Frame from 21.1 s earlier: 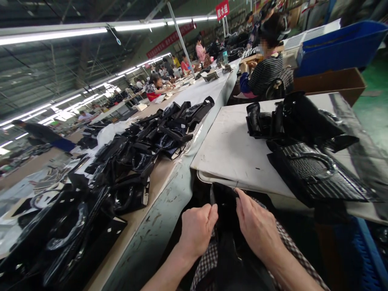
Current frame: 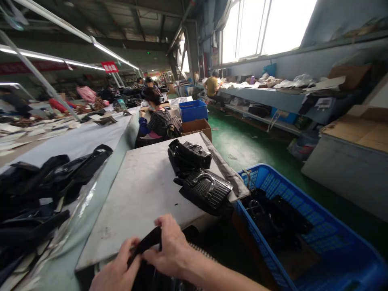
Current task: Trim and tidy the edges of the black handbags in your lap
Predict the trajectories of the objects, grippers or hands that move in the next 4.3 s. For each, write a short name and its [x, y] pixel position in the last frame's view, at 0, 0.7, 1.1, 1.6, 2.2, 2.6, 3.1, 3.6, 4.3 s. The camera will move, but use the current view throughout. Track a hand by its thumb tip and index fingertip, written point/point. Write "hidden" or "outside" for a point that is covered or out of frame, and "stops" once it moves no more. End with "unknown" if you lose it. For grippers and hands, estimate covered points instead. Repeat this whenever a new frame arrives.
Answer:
right hand: [146, 263]/[156, 226] outside/[151, 257] outside/[145, 264] outside/[140, 267] outside [172, 280]/[166, 260] [169, 275]/[165, 263] [170, 270]/[164, 265] [157, 273]/[153, 279]

